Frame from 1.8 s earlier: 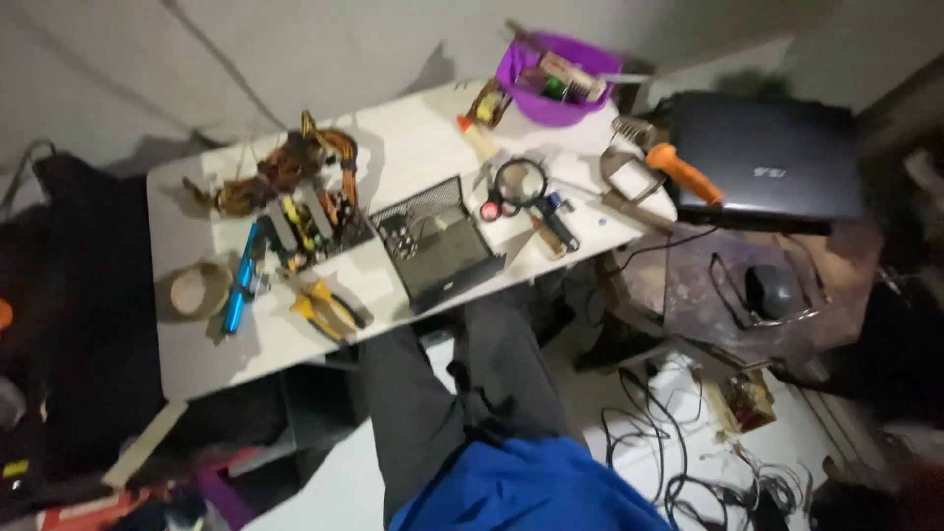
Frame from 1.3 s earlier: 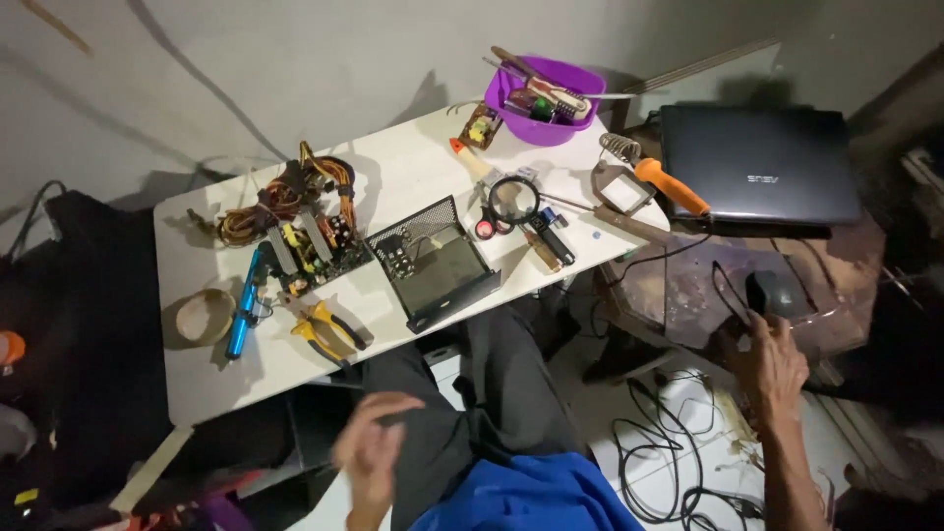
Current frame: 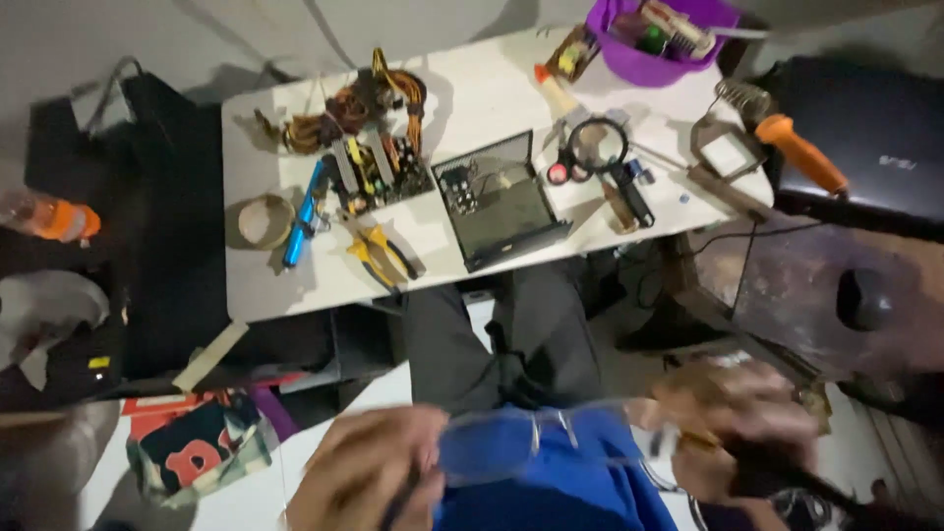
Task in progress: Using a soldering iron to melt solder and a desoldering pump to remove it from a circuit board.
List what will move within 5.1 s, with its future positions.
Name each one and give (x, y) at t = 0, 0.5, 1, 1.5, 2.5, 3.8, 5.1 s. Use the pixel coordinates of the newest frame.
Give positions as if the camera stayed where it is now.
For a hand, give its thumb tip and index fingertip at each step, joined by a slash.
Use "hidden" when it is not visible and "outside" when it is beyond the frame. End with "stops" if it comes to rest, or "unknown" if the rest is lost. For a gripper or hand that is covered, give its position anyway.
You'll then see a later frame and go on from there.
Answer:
orange soldering iron: (798, 152) (798, 152) (798, 152) (798, 152) (836, 182) (566, 143) (538, 177)

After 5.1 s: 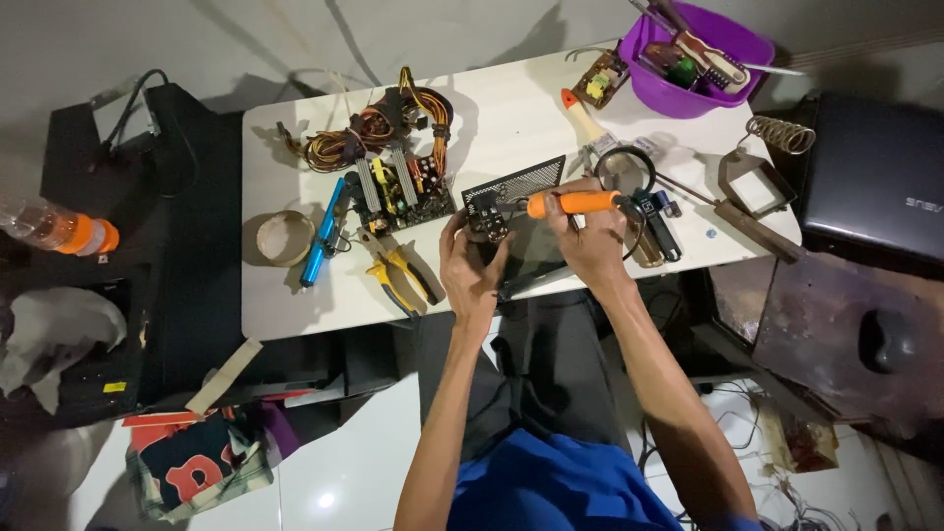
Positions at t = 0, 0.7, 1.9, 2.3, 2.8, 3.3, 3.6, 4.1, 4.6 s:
orange soldering iron: (569, 204) (561, 215) (562, 221) (558, 221) (559, 223) (558, 224) (558, 226) (557, 227) (549, 253)
right hand: (549, 194)/(556, 197) (533, 210)/(542, 206) (528, 219)/(542, 213) (526, 216)/(540, 210) (525, 213)/(537, 207) (523, 218)/(532, 211) (523, 220)/(535, 211) (525, 218)/(532, 212) (515, 236)/(520, 230)

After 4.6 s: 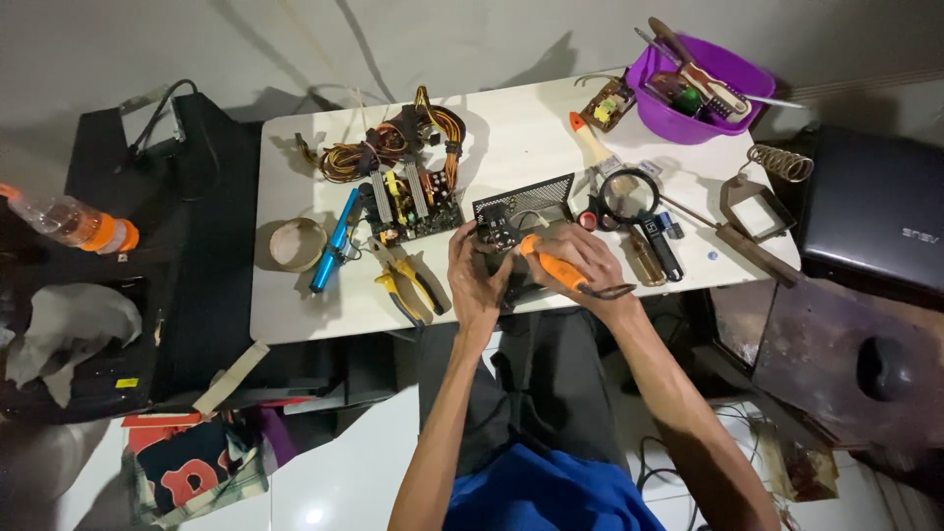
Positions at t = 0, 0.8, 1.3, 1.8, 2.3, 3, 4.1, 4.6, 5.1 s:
orange soldering iron: (556, 265) (583, 220) (579, 220) (578, 218) (577, 226) (576, 268) (571, 274) stops
right hand: (523, 249)/(528, 243) (566, 209)/(569, 212) (561, 208)/(565, 213) (561, 210)/(565, 211) (557, 216)/(563, 217) (545, 251)/(555, 244) (547, 257)/(556, 249) (541, 265)/(550, 259) (537, 264)/(551, 250)

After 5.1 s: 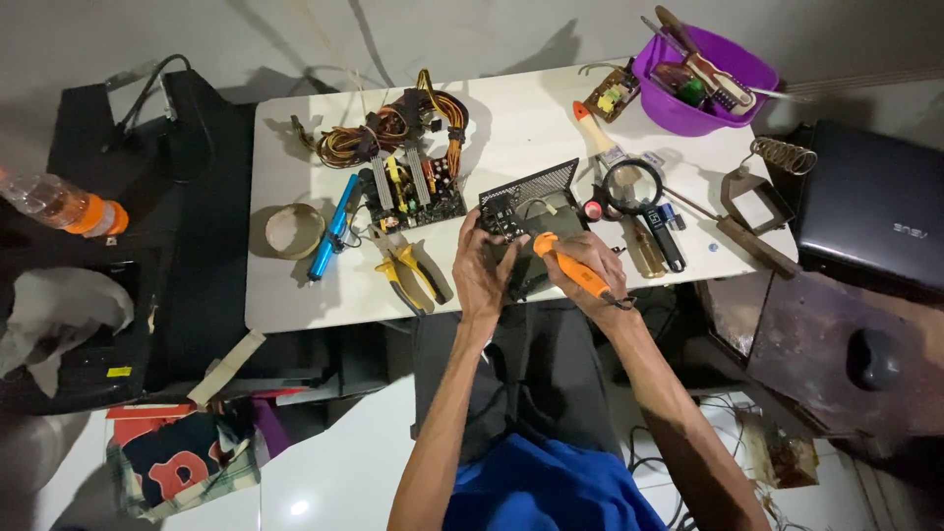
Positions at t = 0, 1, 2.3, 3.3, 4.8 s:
orange soldering iron: (572, 267) (574, 263) (581, 257) (585, 255) (581, 245)
right hand: (544, 251)/(558, 237) (548, 245)/(557, 235) (555, 237)/(562, 231) (561, 241)/(570, 235) (556, 231)/(564, 223)

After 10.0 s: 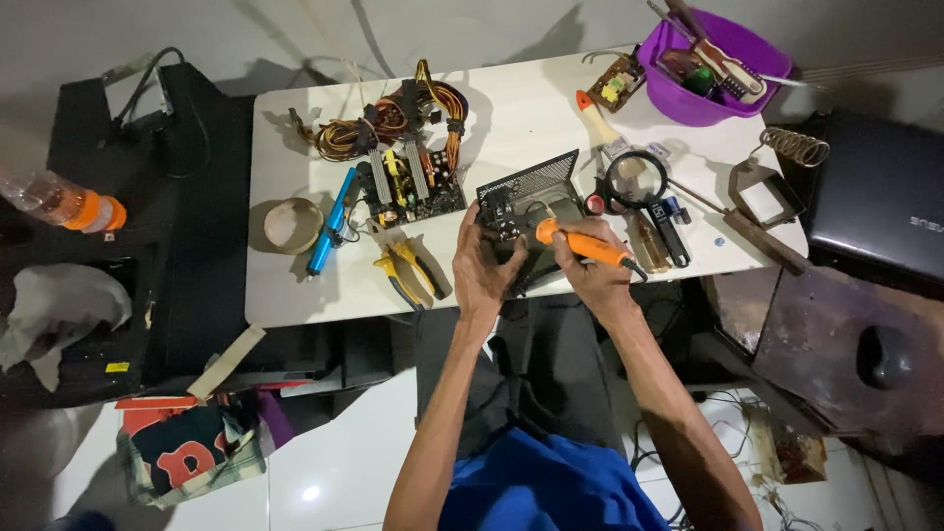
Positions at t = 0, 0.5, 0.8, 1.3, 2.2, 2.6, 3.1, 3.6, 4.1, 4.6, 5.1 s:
orange soldering iron: (581, 243) (582, 242) (584, 241) (594, 231) (599, 227) (599, 223) stops
left hand: (520, 237)/(498, 236) (522, 239)/(498, 237) (521, 241)/(498, 237) (518, 245)/(495, 237) (518, 253)/(497, 235) (520, 253)/(498, 239) (530, 244)/(492, 225) (533, 244)/(491, 224) (523, 250)/(503, 236) (507, 233)/(495, 228) (509, 237)/(495, 212)
right hand: (554, 230)/(564, 223) (558, 229)/(566, 223) (560, 226)/(568, 221) (575, 211)/(579, 210) (581, 210)/(583, 213) (583, 208)/(586, 212) (584, 208)/(589, 212) stops

